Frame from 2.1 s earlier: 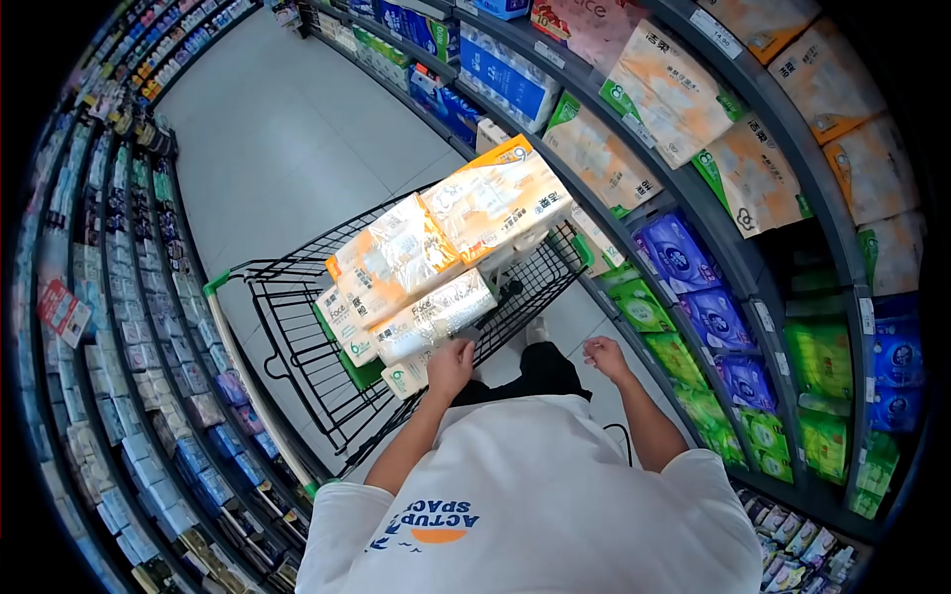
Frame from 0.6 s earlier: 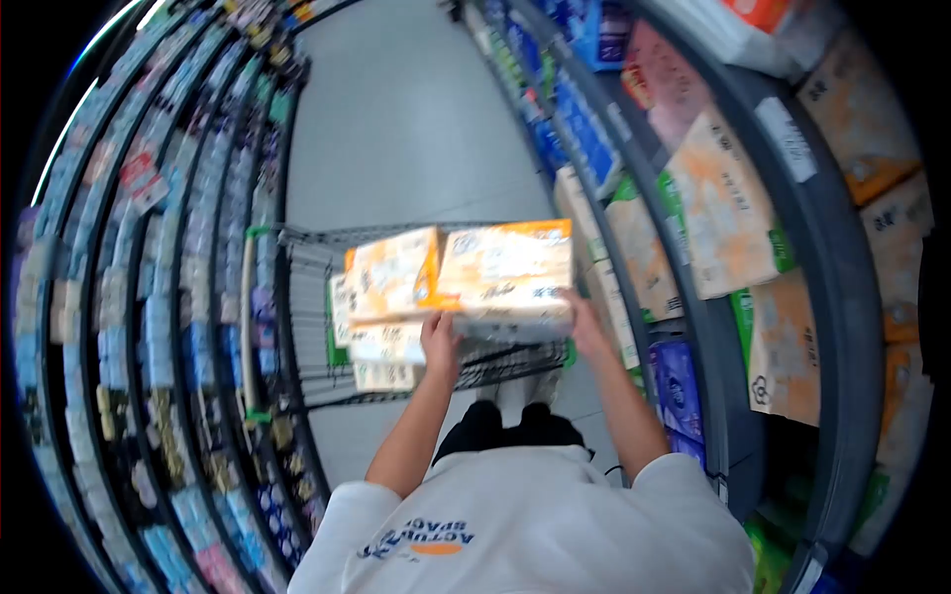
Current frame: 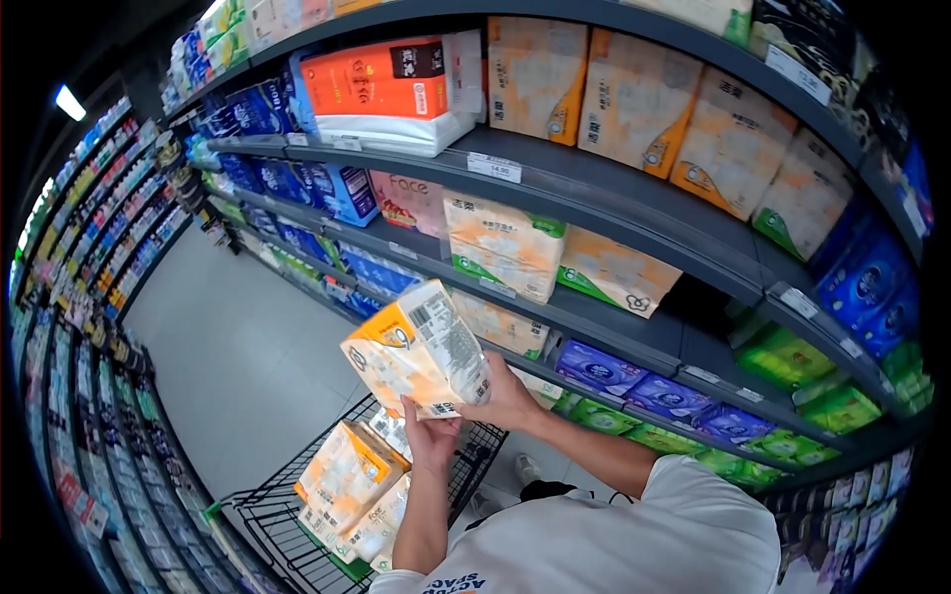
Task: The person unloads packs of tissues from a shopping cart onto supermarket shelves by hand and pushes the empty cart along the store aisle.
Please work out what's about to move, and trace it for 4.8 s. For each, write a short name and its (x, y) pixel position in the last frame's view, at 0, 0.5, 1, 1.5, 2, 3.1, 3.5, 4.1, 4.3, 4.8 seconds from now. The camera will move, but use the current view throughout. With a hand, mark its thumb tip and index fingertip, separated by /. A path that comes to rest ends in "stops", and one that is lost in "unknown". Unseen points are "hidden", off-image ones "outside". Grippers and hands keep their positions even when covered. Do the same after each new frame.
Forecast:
orange-trimmed tissue pack: (418, 353) (364, 208) (510, 107) (551, 94) (555, 97) (526, 86) stops
orange-trimmed tissue pack: (380, 520) (380, 520) (380, 520) (380, 520) (380, 520) (380, 520) (380, 520) (368, 519) (362, 528) (338, 539)
left hand: (402, 396)/(432, 382) (386, 275)/(374, 253) (471, 166)/(452, 133) (530, 138)/(516, 109) (526, 86)/(508, 88) (512, 224)/(518, 206) (445, 495)/(445, 489) (351, 543)/(340, 544) (362, 543)/(364, 540) (334, 565)/(339, 552)
right hand: (461, 406)/(483, 350) (504, 294)/(563, 135) (571, 172)/(572, 128) (605, 157)/(624, 125) (589, 131)/(594, 110) (567, 123)/(571, 101) (515, 150)/(512, 127) (405, 499)/(393, 461) (414, 510)/(374, 483) (388, 499)/(350, 475)

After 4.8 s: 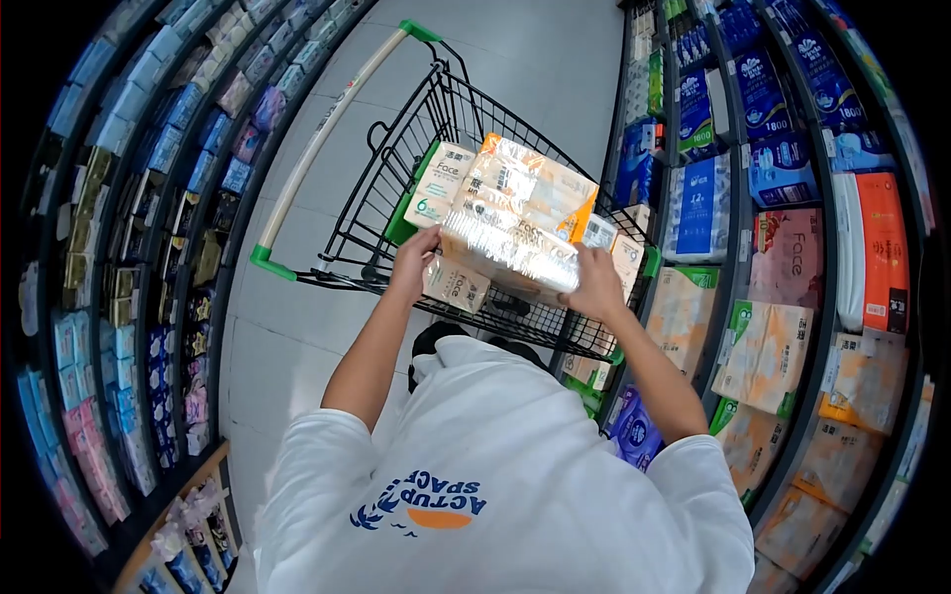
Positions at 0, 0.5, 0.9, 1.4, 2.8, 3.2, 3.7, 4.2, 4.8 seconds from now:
orange-trimmed tissue pack: (508, 249) (657, 248) (689, 254) (908, 336) (830, 478) (840, 467) stops
left hand: (425, 228)/(440, 227) (572, 223)/(580, 222) (636, 222)/(651, 221) (834, 297)/(831, 303) (831, 461)/(844, 439) (831, 433)/(838, 423) (835, 349)/(837, 332) (491, 256)/(483, 243) (467, 203)/(452, 190)
right hand: (566, 296)/(582, 243) (759, 223)/(751, 224) (862, 360)/(856, 322) (879, 466)/(892, 444) (792, 504)/(797, 510) (797, 486)/(791, 495) (820, 431)/(828, 431) (635, 283)/(630, 282) (563, 231)/(561, 239)

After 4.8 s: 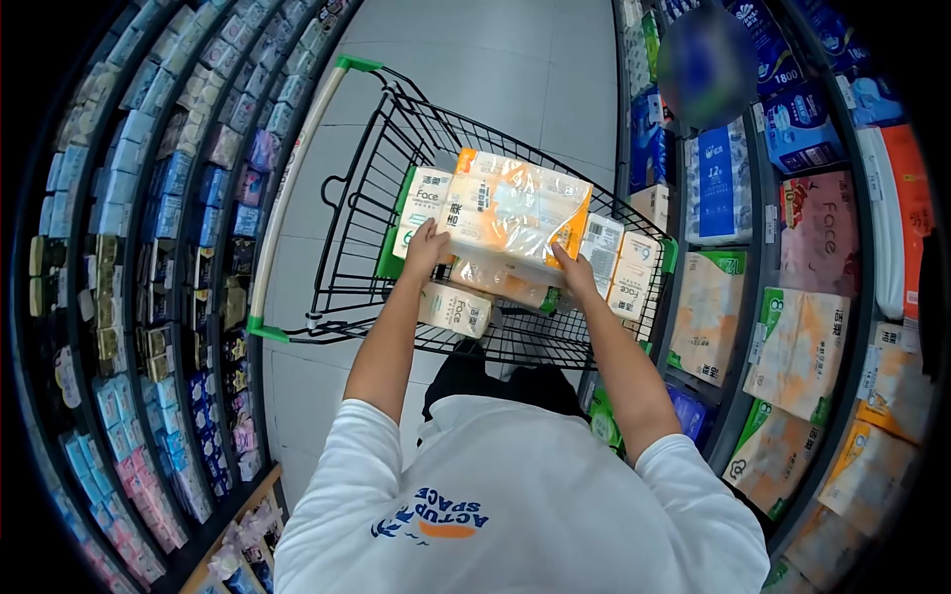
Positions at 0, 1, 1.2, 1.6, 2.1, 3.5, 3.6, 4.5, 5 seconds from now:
orange-trimmed tissue pack: (514, 212) (538, 242) (604, 275) (812, 494) hidden (790, 586) (797, 579) (827, 527) (824, 551)
left hand: (445, 233)/(432, 218) (487, 268)/(507, 268) (507, 267)/(527, 271) (670, 386)/(675, 338) (765, 568)/(807, 546) (779, 584)/(795, 578) (786, 575)/(802, 568) (815, 539)/(835, 521) (805, 571)/(807, 562)
right hand: (555, 244)/(559, 250) (556, 276)/(532, 300) (555, 297)/(559, 307) (683, 445)/(697, 399) outside outside outside (786, 564)/(795, 563) (779, 593)/outside

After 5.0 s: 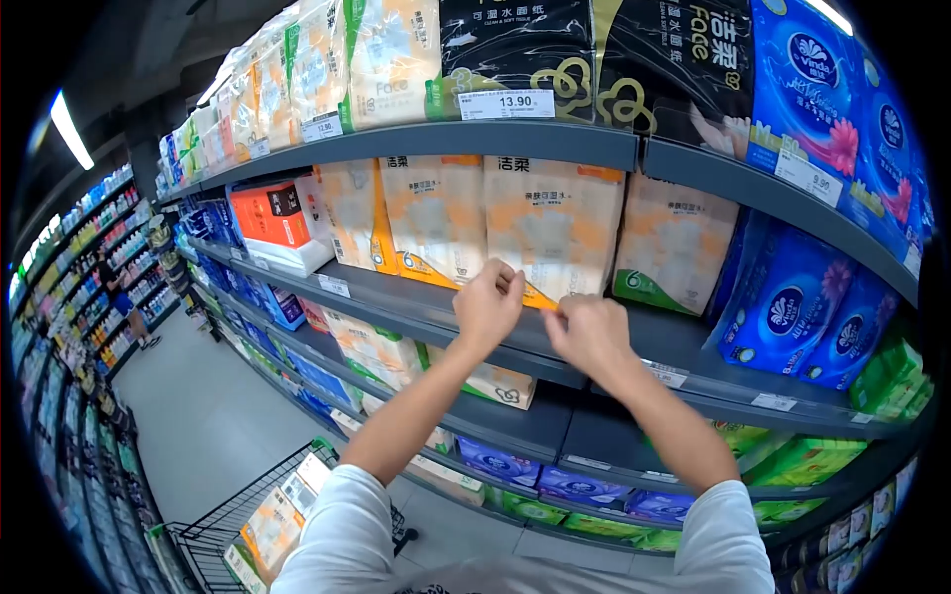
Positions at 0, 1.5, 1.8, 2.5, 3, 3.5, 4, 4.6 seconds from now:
black wire shopping cart with green trim: (275, 527) (264, 551) (266, 557) (302, 576) (341, 592) stops
left hand: (522, 277)/(508, 283) (329, 591)/(315, 581) outside outside outside outside outside outside
right hand: (550, 315)/(566, 320) (534, 564)/(534, 560) (568, 585)/(570, 584) (457, 562)/(460, 558) outside outside outside outside

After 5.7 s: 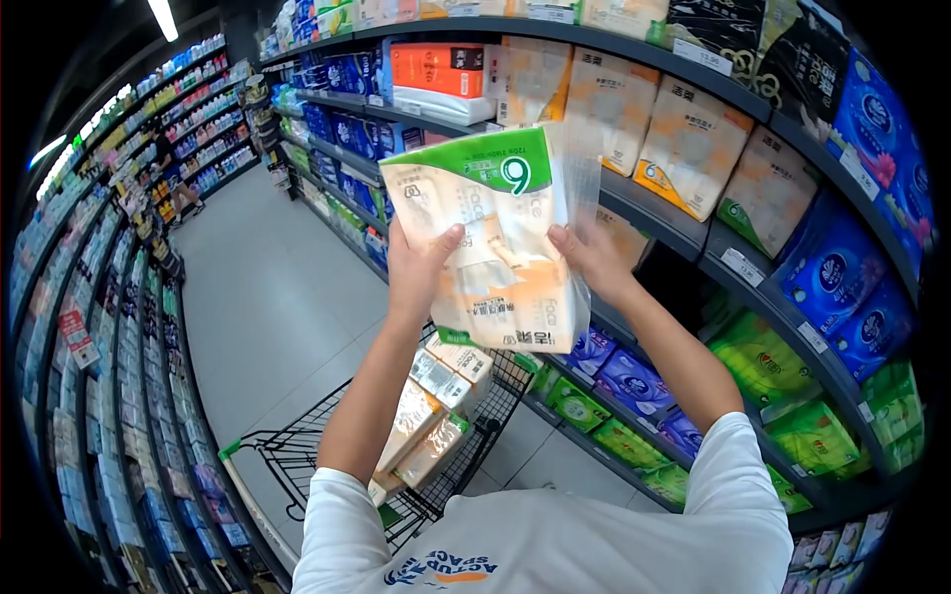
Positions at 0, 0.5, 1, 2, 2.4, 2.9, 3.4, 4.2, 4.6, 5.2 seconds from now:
green-trimmed tissue pack: (487, 241) (578, 230) (634, 231) (782, 198) (788, 214) (771, 209) (770, 216) stops
left hand: (461, 229)/(429, 205) (553, 201)/(594, 198) (646, 220)/(654, 219) (751, 214)/(750, 194) (762, 226)/(756, 203) (759, 211)/(747, 192) (761, 236)/(762, 218) (719, 268)/(722, 264) (471, 443)/(464, 436) (430, 527)/(430, 535)
right hand: (546, 240)/(547, 214) (661, 213)/(636, 174) (635, 286)/(632, 264) (797, 257)/(824, 243) (801, 260)/(820, 248) (805, 240)/(821, 231) (795, 247)/(815, 220) (731, 282)/(734, 273) (628, 438)/(633, 434) (589, 433)/(589, 433)

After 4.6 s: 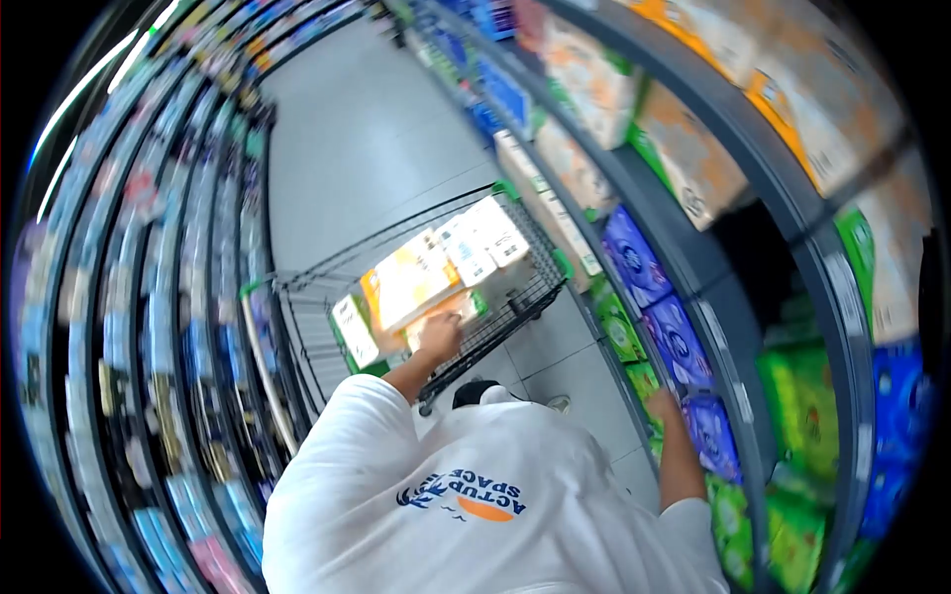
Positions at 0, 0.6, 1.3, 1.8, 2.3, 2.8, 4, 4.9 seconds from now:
green-trimmed tissue pack: (355, 331) (355, 331) (353, 333) (356, 329) (345, 316) (243, 278) hidden hidden
black wire shopping cart with green trim: (413, 304) (378, 321) (389, 296) stops
left hand: (461, 332)/(459, 322) (394, 402)/(394, 409) (372, 365)/(360, 359) (385, 343)/(354, 347) (356, 335)/(328, 330) (247, 309)/(212, 286) (354, 15)/outside (892, 257)/(896, 204)
right hand: (640, 399)/(649, 397) (605, 370)/(607, 370) (583, 420)/(587, 424) (565, 430)/(569, 436) (546, 399)/(549, 399) (322, 336)/(323, 379) unknown

